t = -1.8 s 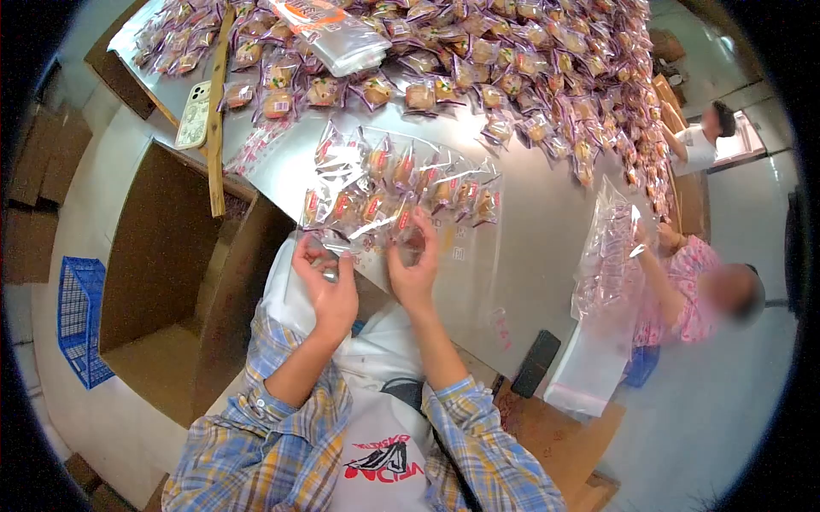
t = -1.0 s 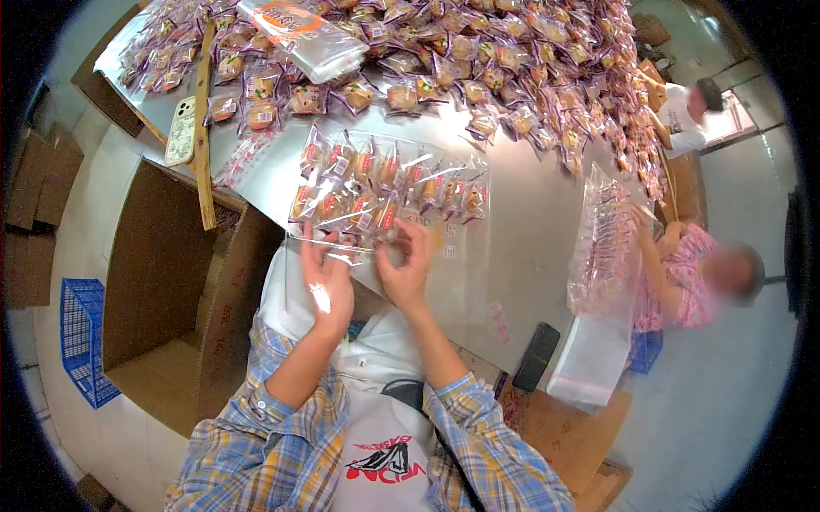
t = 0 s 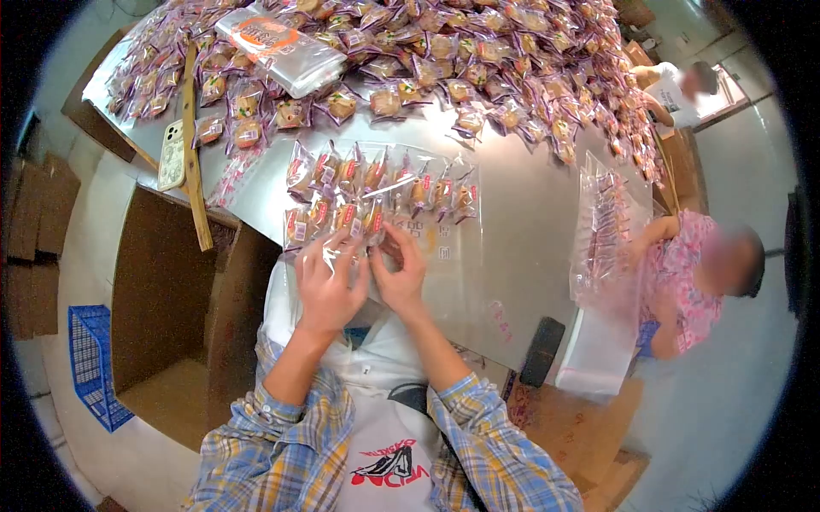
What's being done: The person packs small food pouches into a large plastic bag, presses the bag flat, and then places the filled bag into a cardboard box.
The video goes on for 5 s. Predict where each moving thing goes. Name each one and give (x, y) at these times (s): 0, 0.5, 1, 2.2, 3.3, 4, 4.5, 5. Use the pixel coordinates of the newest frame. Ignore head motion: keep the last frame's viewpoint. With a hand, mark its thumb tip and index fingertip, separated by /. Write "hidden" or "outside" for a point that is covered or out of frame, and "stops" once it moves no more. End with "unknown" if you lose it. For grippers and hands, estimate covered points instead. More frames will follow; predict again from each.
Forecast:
bunch of purple-edged pastry pouches: (384, 102) (384, 102) (384, 102) (384, 102) (369, 116) (413, 112) (395, 116) (407, 98)
left hand: (361, 263)/(356, 236) (376, 244)/(382, 218) (381, 244)/(378, 230) (381, 244)/(383, 224) (382, 244)/(383, 220) (381, 245)/(382, 221) (380, 245)/(378, 234) (381, 247)/(383, 222)
right hand: (374, 251)/(385, 222) (384, 307)/(377, 265) (376, 120)/(410, 59) (434, 80)/(454, 66) (363, 125)/(391, 105) (425, 123)/(430, 89) (402, 129)/(412, 103) (412, 120)/(421, 76)

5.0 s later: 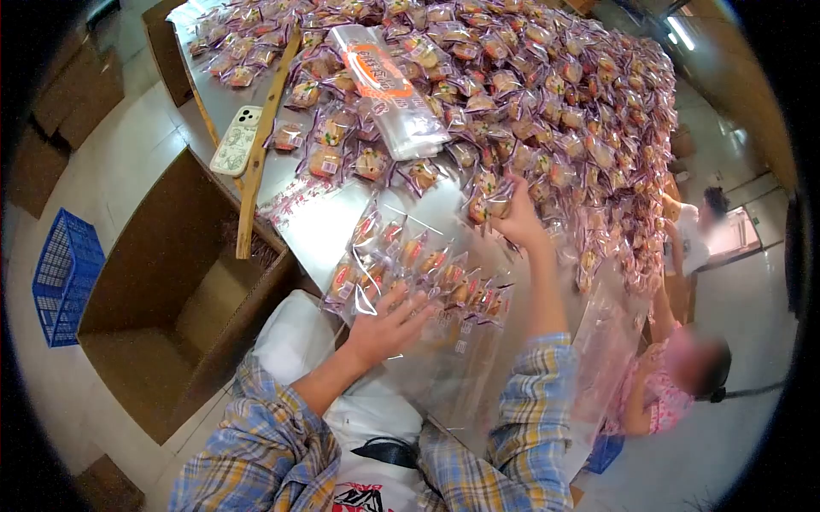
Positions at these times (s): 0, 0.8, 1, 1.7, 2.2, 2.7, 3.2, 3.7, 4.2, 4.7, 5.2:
large clear plastic bag of pouches: (413, 307) (415, 311) (415, 311) (414, 311) (410, 316) (408, 314) (411, 314) stops
bunch of purple-edged pastry pouches: (489, 205) (483, 201) (482, 200) (490, 222) (414, 431) (411, 405) (411, 405) (438, 359) (427, 364) (425, 365) (444, 356)
right hand: (480, 221)/(501, 182) (482, 217)/(491, 177) (482, 217)/(489, 175) (487, 226)/(507, 192) (441, 463)/(413, 420) (400, 423)/(420, 380) (391, 415)/(445, 368) (412, 368)/(455, 341) (424, 399)/(450, 354) (402, 382)/(458, 351) (423, 370)/(454, 346)

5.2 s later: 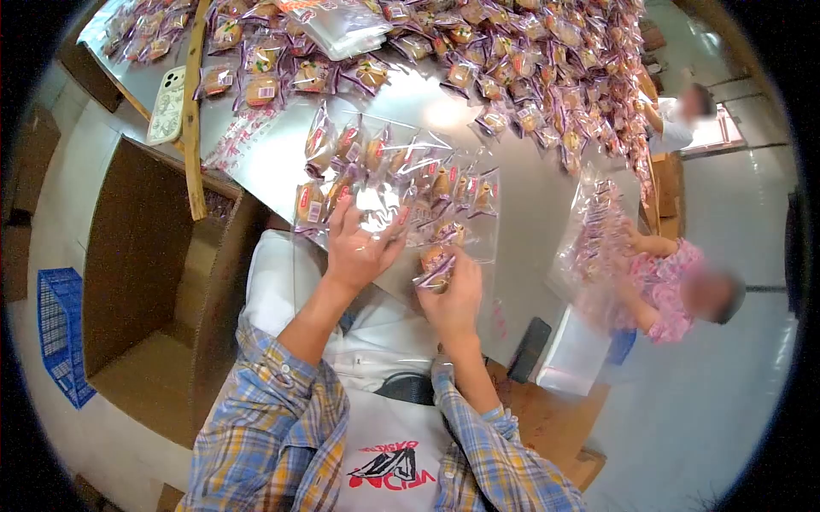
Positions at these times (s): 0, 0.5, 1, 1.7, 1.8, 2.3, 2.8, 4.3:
bunch of purple-edged pastry pouches: (438, 259) (432, 255) (429, 243) (436, 231) (437, 229) (440, 227) stops
left hand: (400, 233)/(402, 211) (396, 235)/(407, 215) (396, 239)/(406, 220) (404, 248)/(418, 224) (403, 246)/(414, 223) (428, 263)/(444, 241) (428, 258)/(431, 236) (446, 243)/(458, 221)
right hand: (420, 280)/(447, 246) (433, 257)/(450, 247) (398, 274)/(443, 231) (435, 244)/(451, 225) (434, 239)/(452, 220) (439, 260)/(447, 225) (459, 253)/(471, 232) (486, 278)/(498, 272)

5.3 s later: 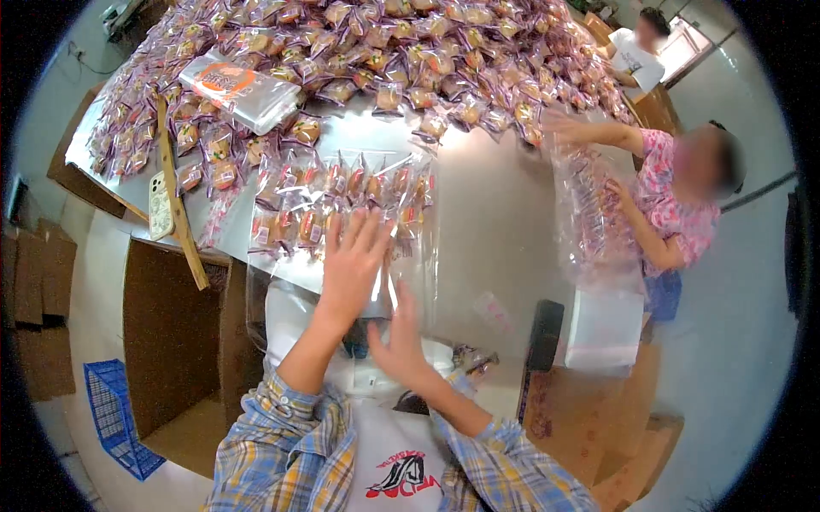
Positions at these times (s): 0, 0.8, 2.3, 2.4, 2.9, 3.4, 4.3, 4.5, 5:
large clear plastic bag of pouches: (343, 246) (339, 247) (350, 230) (347, 231) (341, 236) (341, 237) stops
purple-edged pastry pouch: (432, 127) (432, 127) (430, 126) (428, 127) (496, 244) (393, 341) (405, 292) (406, 295) (420, 268)
left hand: (381, 252)/(389, 226) (371, 257)/(373, 227) (405, 239)/(399, 201) (406, 263)/(406, 227) (394, 262)/(407, 243) (389, 259)/(390, 247) (399, 305)/(404, 271) (399, 298)/(404, 268) (407, 279)/(407, 244)
right hand: (370, 323)/(382, 284) (393, 254)/(401, 217) (435, 142)/(443, 113) (430, 145)/(442, 117) (525, 253)/(509, 229) (377, 359)/(378, 333) (416, 284)/(413, 271) (392, 319)/(417, 284) (427, 290)/(444, 271)

